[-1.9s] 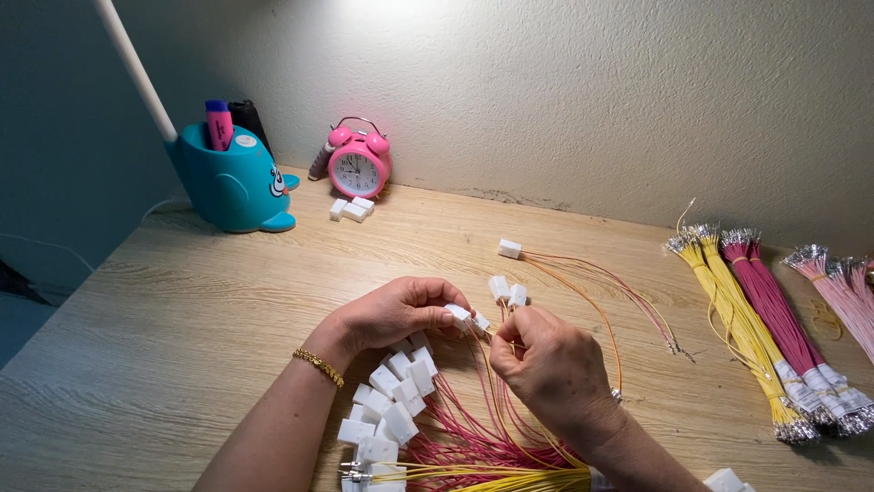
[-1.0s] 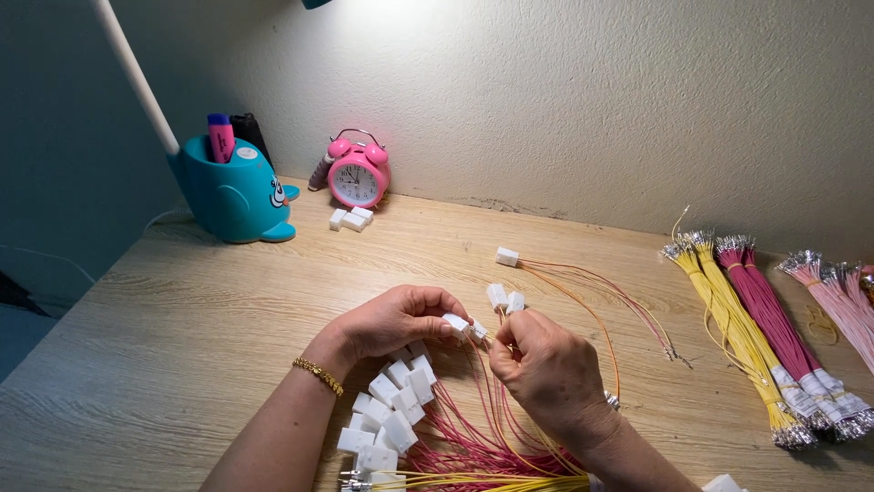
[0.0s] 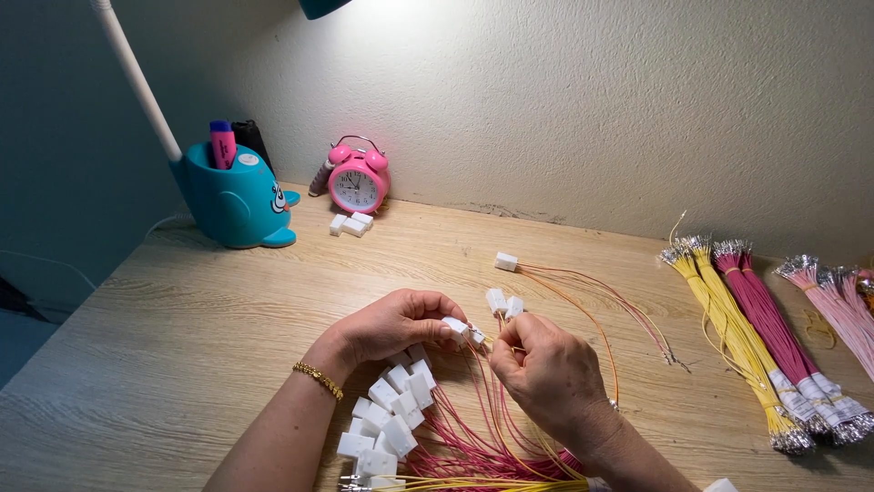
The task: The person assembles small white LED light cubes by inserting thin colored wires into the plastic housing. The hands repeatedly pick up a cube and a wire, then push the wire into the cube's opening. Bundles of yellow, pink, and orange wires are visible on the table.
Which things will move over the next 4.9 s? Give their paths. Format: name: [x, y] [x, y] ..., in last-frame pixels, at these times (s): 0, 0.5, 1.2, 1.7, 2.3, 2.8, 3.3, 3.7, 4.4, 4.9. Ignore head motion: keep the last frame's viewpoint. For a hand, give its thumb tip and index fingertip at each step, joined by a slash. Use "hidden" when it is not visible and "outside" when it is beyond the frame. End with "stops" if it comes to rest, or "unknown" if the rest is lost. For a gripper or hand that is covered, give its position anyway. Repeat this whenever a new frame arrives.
thin yellow wire: [526, 432] [526, 432] [512, 429] [507, 426] [500, 426] [493, 424] stops
right hand: [502, 349]/[510, 354] [500, 349]/[510, 357] [500, 350]/[503, 356] [499, 346]/[506, 351] [494, 346]/[498, 352] [482, 337]/[485, 346] [474, 338]/[480, 344] stops

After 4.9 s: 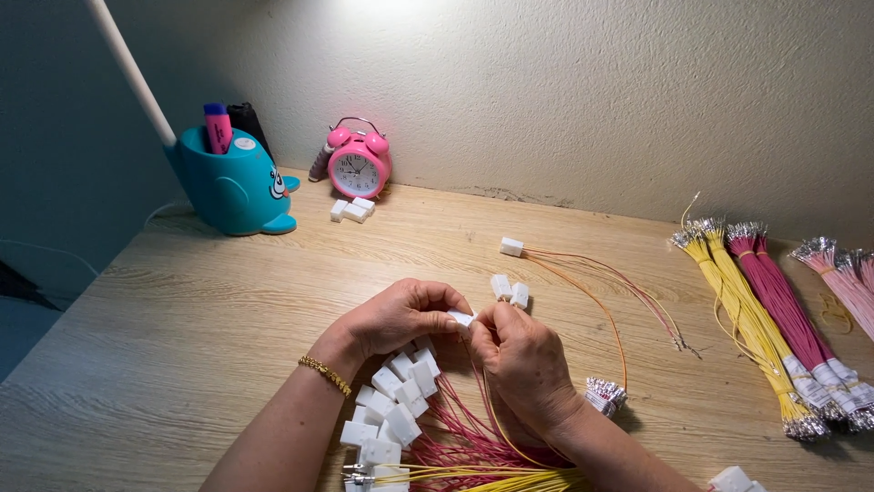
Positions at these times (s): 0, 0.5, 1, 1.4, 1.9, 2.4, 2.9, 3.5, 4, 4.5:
white plastic cube with red wire: [462, 318] [461, 311] [486, 314] stops
white plastic cube with red wire: hidden [423, 341] [423, 341] [442, 327] [456, 310] [453, 313] stops
thin yellow wire: [493, 413] hidden hidden hidden hidden hidden hidden [491, 387] stops
thin yellow wire: hidden hidden hidden hidden hidden hidden hidden hidden [398, 472] [522, 397]
left hand: [461, 326]/[470, 322] [460, 319]/[473, 302] [455, 311]/[462, 308] [448, 287]/[464, 296] [447, 324]/[469, 295] [449, 322]/[461, 303] [450, 325]/[461, 310] [453, 329]/[468, 312] stops
right hand: [479, 325]/[484, 335] [453, 346]/[446, 341] [439, 381]/[466, 389] [464, 360]/[478, 374] [476, 343]/[487, 360] [471, 341]/[479, 357] [473, 338]/[482, 359] [425, 449]/[428, 453] [413, 474]/[420, 481] [481, 346]/[492, 359]

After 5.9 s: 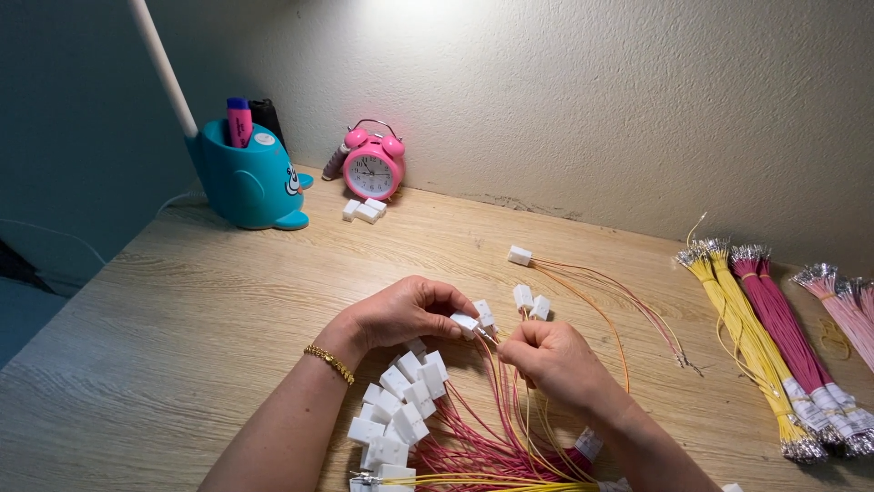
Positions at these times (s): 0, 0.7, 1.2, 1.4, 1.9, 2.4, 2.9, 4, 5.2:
right hand: [502, 352]/[520, 368] [497, 342]/[510, 358] [514, 341]/[497, 338] [512, 333]/[503, 331] [511, 315]/[511, 326] [506, 318]/[513, 330] [487, 340]/[507, 361] [479, 331]/[502, 357] [485, 351]/[500, 360]

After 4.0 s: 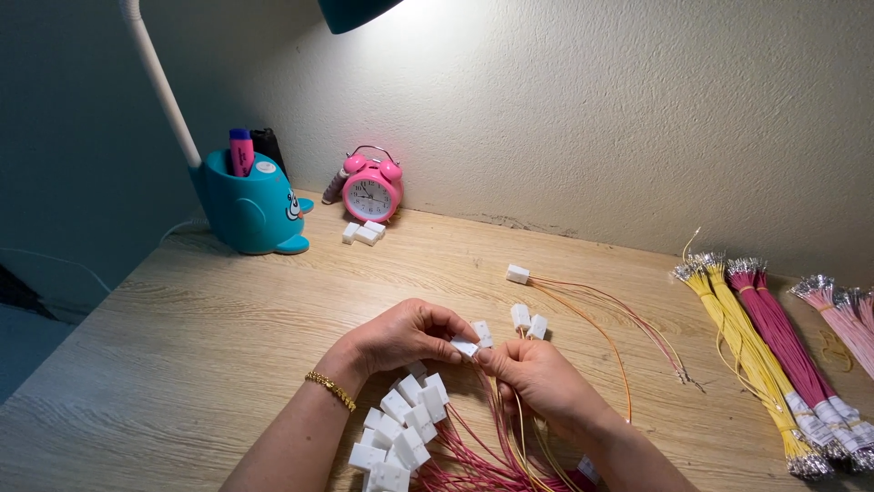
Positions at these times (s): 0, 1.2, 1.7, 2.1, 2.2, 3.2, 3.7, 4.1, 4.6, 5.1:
thin yellow wire: [522, 429] [522, 435] [513, 436] [521, 441] [521, 442] [521, 446] [519, 446] stops
right hand: [477, 351]/[502, 377] [484, 372]/[499, 381] [484, 365]/[493, 376] [488, 368]/[499, 379] [491, 369]/[499, 378] [483, 367]/[491, 375] [481, 369]/[490, 379] stops

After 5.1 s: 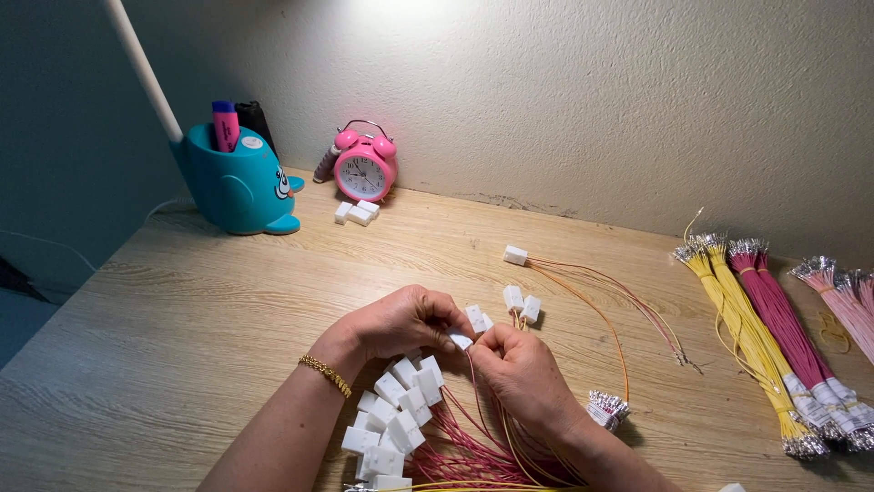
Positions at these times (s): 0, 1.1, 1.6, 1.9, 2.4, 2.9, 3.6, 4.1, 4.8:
white plastic cube with red wire: [460, 340] [468, 335] [478, 325] [481, 329] [485, 330] [479, 334] stops
left hand: [452, 352]/[469, 341] [458, 343]/[475, 336] [467, 332]/[475, 322] [462, 328]/[476, 326] [468, 330]/[480, 327] [466, 334]/[478, 332] stops
right hand: [477, 354]/[482, 366] [481, 356]/[481, 363] [492, 342]/[497, 359] [485, 348]/[490, 357] [491, 345]/[499, 357] [483, 344]/[490, 356] stops

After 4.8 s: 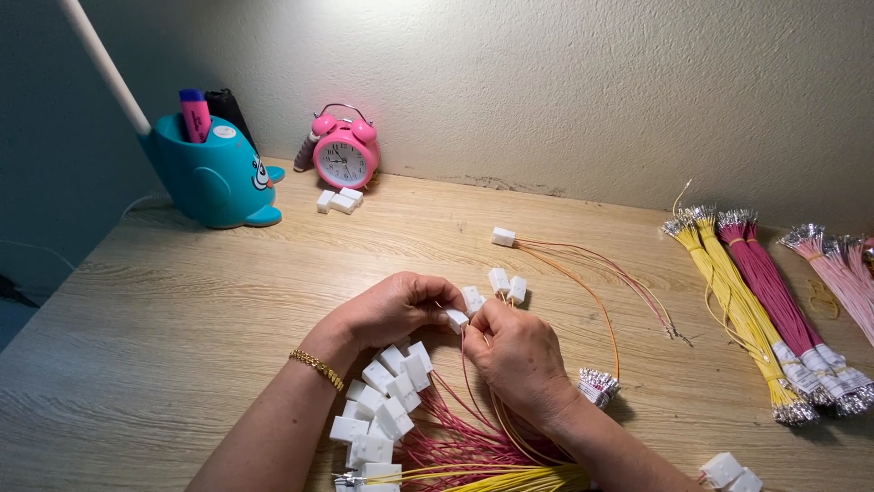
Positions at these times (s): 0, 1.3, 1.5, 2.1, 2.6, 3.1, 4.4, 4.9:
white plastic cube with red wire: [456, 318] [473, 310] stops
white plastic cube with red wire: [419, 355] [419, 355] [419, 355] [431, 317] [446, 297] stops
thin yellow wire: [498, 413] hidden hidden hidden hidden hidden [480, 359] [480, 359]
left hand: [449, 322]/[463, 317] [449, 307]/[462, 290] [446, 304]/[463, 294] [436, 271]/[461, 279] [448, 309]/[463, 293] stops
right hand: [472, 332]/[480, 340] [441, 364]/[452, 370] [435, 382]/[452, 383] [475, 343]/[479, 357] [483, 336]/[484, 347] [472, 321]/[474, 339] [401, 468]/[411, 476] [410, 467]/[423, 467]

